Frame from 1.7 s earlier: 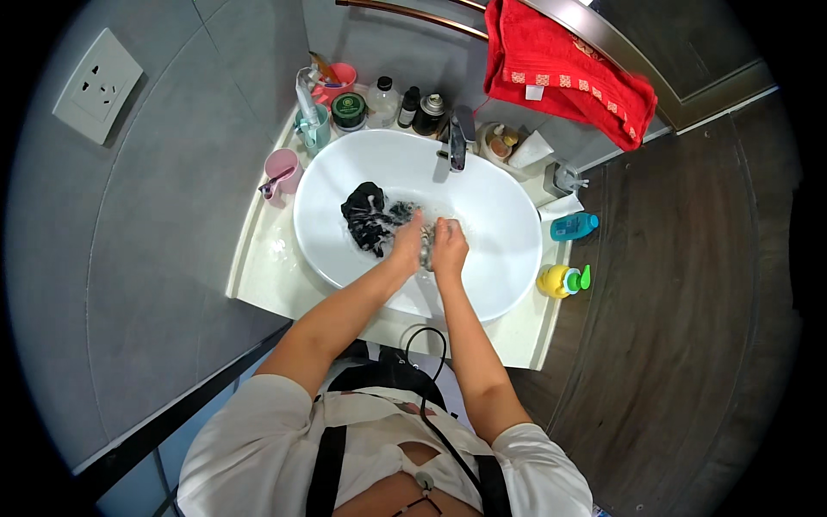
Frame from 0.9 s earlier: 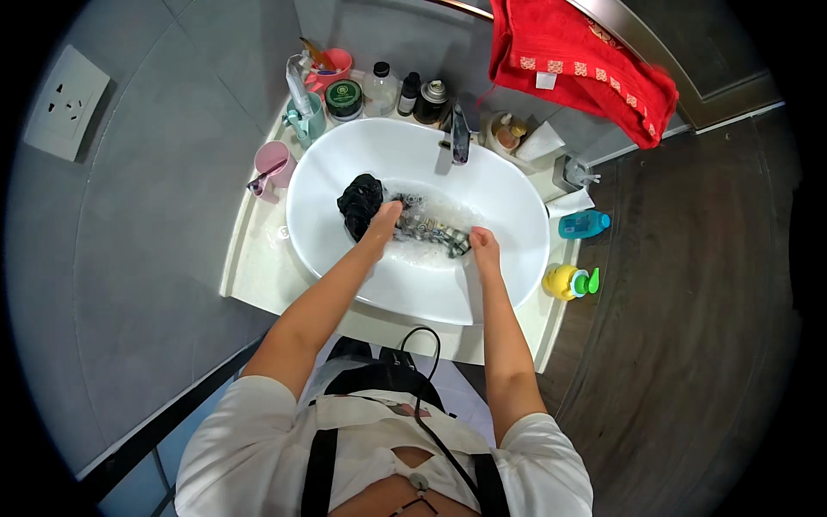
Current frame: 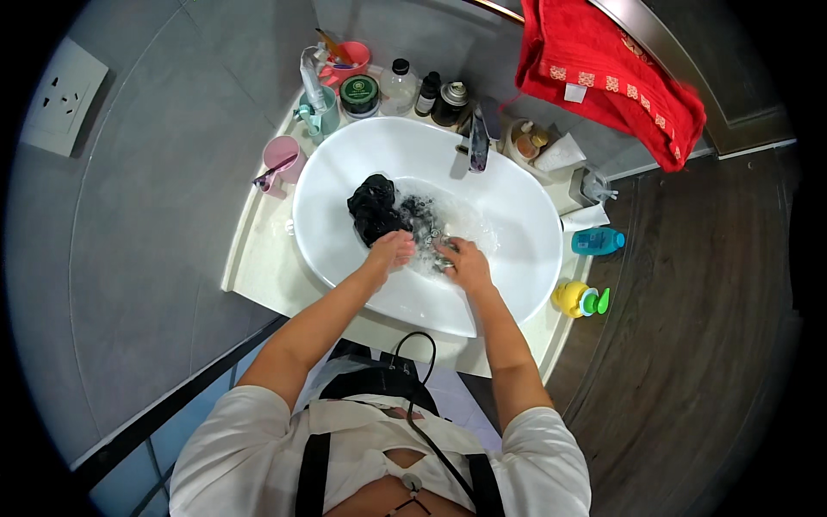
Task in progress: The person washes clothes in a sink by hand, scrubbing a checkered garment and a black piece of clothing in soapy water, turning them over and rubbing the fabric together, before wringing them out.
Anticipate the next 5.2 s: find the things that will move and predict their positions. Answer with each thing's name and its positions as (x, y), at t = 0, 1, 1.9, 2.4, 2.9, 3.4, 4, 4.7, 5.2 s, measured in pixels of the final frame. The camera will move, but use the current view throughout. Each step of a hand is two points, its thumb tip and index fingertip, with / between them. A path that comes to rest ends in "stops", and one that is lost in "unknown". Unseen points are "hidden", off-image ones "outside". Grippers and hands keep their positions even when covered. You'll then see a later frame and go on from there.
green and white checkered garment: (435, 246) (427, 231) (448, 258) (446, 217) (430, 231) (438, 241) (428, 241) (444, 241) (465, 238)
left hand: (403, 231)/(411, 237) (415, 205)/(428, 209) (424, 220)/(430, 228) (399, 220)/(406, 226) (396, 220)/(399, 223) (410, 222)/(413, 225) (429, 207)/(439, 208) (435, 220)/(447, 231) (420, 208)/(427, 213)
right hand: (449, 261)/(451, 241) (441, 247)/(441, 236) (480, 237)/(467, 240) (466, 247)/(466, 229) (442, 265)/(450, 249) (453, 258)/(458, 239) (419, 259)/(428, 246) (438, 229)/(441, 233) (514, 247)/(510, 244)

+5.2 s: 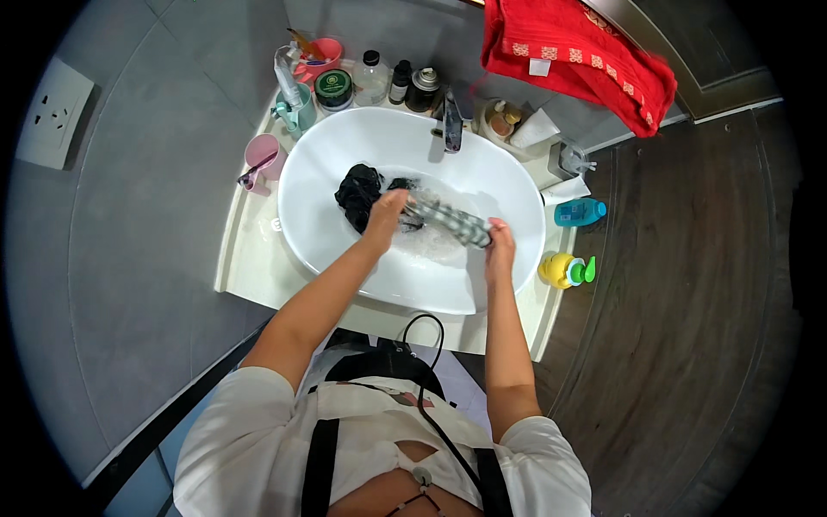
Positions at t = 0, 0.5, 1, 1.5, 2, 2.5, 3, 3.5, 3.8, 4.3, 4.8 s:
green and white checkered garment: (447, 218) (440, 220) (431, 204) (420, 208) (438, 226) (444, 221) (435, 215) (439, 218) (427, 217) (415, 223) (408, 232)
black garment: (359, 194) (359, 194) (359, 194) (359, 194) (359, 194) (364, 194) (339, 174) (349, 178) (353, 184) (360, 186) (360, 186)
left hand: (401, 193)/(408, 198) (389, 176)/(399, 181) (424, 250)/(425, 237) (391, 238)/(393, 232) (413, 217)/(411, 208) (406, 238)/(412, 227) (353, 205)/(352, 201) (369, 221)/(365, 214) (389, 224)/(388, 221) (384, 212)/(386, 211) (397, 191)/(411, 205)
right hand: (497, 224)/(493, 221) (507, 214)/(507, 209) (473, 239)/(467, 223) (433, 253)/(436, 239) (473, 228)/(471, 227) (477, 237)/(483, 226) (452, 235)/(451, 229) (459, 249)/(454, 227) (443, 248)/(440, 227) (428, 246)/(432, 223) (406, 236)/(410, 236)

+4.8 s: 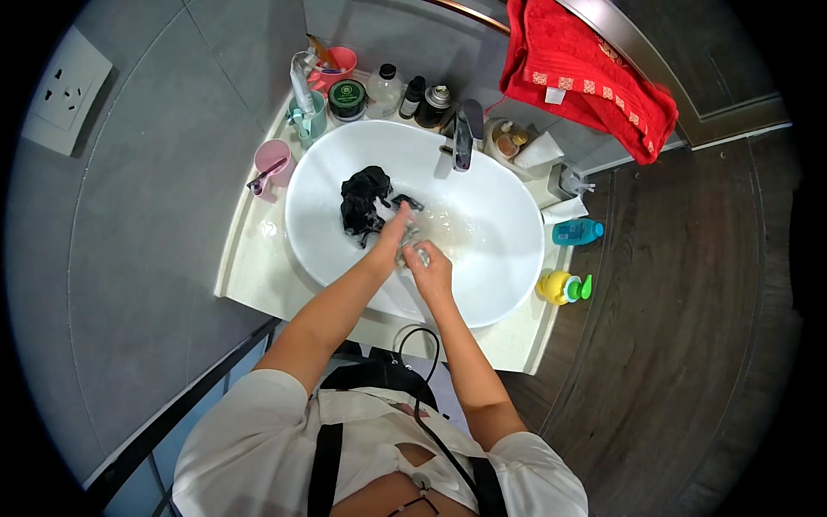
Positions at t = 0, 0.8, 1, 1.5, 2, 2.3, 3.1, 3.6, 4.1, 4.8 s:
green and white checkered garment: (412, 246) (445, 226) (439, 221) (434, 235) (436, 229) (435, 236) (427, 250) (456, 250) (448, 248) (436, 228)
left hand: (403, 205)/(415, 219) (395, 229)/(396, 225) (382, 226)/(393, 232) (380, 230)/(390, 236) (382, 226)/(390, 230) (397, 214)/(404, 221) (432, 222)/(434, 235) (432, 259)/(426, 253) (410, 222)/(417, 221) (416, 251)/(419, 245)
right hand: (412, 250)/(415, 250) (466, 239)/(476, 230) (441, 254)/(441, 237) (437, 249)/(447, 239) (452, 255)/(449, 246) (463, 242)/(450, 221) (445, 229)/(442, 234) (502, 230)/(494, 229) (489, 242)/(486, 241) (463, 252)/(458, 242)

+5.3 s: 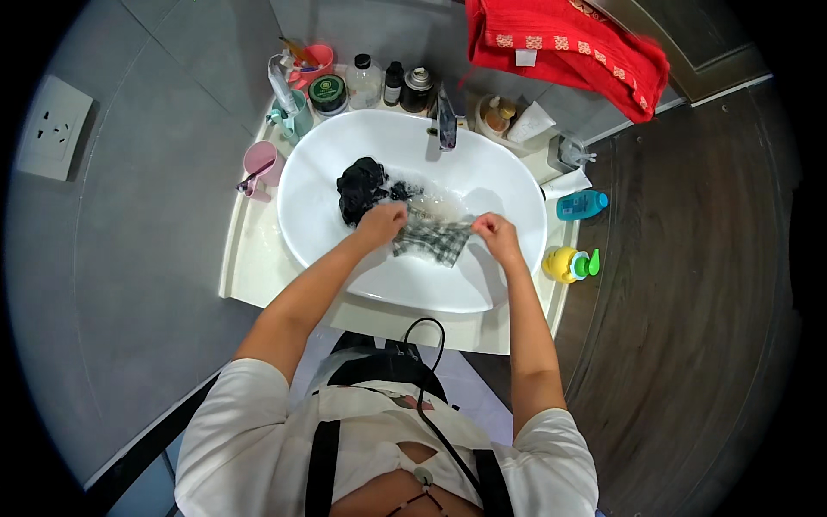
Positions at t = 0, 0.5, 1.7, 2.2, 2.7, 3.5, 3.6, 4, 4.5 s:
green and white checkered garment: (433, 238) (445, 206) (427, 220) (432, 232) (417, 236) (446, 211) (441, 208) (433, 207) (440, 197)
left hand: (402, 223)/(402, 219) (412, 209)/(412, 206) (385, 233)/(388, 229) (390, 215)/(397, 219) (409, 199)/(422, 207) (371, 202)/(387, 208) (370, 211)/(383, 217) (374, 222)/(387, 227) (382, 225)/(392, 229)
right hand: (477, 225)/(478, 225) (485, 227)/(486, 227) (436, 244)/(443, 227) (434, 238)/(430, 222) (414, 236)/(419, 235) (469, 222)/(475, 214) (465, 223)/(471, 212) (444, 229)/(450, 218) (452, 222)/(454, 216)

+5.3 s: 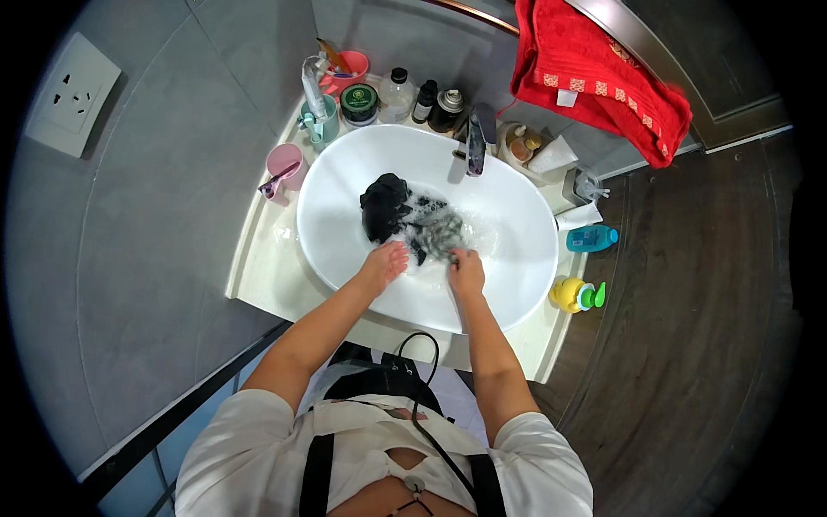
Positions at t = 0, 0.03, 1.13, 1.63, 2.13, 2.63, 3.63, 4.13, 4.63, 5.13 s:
green and white checkered garment: (439, 233) (442, 231) (428, 248) (438, 265) (439, 225) (446, 247) (437, 220) (447, 238) (443, 240) (480, 197)
left hand: (397, 242)/(401, 244) (398, 240)/(401, 243) (418, 219)/(426, 231) (430, 243)/(437, 250) (386, 225)/(395, 229) (397, 222)/(410, 228) (427, 205)/(437, 219) (441, 223)/(443, 237) (416, 209)/(415, 222) (398, 190)/(402, 190)
right hand: (447, 269)/(443, 253) (450, 268)/(448, 252) (439, 233)/(441, 238) (460, 239)/(459, 246) (452, 250)/(463, 232) (459, 256)/(461, 241) (443, 231)/(448, 227) (470, 223)/(462, 228) (468, 252)/(472, 243) (513, 195)/(509, 183)

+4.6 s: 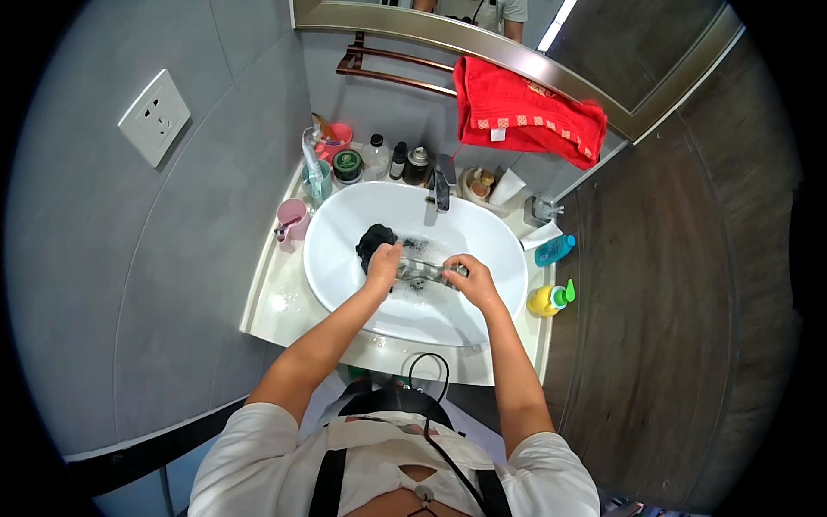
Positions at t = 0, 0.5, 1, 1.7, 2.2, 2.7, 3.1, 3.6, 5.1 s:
green and white checkered garment: (426, 270) (448, 222) (449, 128) (430, 92) (430, 100) stops
black garment: (375, 244) (375, 244) (375, 244) (375, 244) (375, 244) (372, 261) (419, 261) (401, 259) (413, 234)
left hand: (401, 245)/(401, 256) (385, 229)/(388, 230) (379, 175)/(377, 175) (374, 210)/(373, 211) (357, 260)/(358, 259) (348, 269)/(347, 268) (361, 269)/(361, 269) (365, 267)/(363, 265) (406, 208)/(424, 213)
right hand: (447, 272)/(449, 265) (468, 210)/(464, 202) (471, 108)/(471, 101) (442, 99)/(448, 82) (427, 245)/(428, 234) (380, 269)/(379, 258) (453, 282)/(461, 264) (416, 290)/(421, 266) (407, 243)/(417, 226)

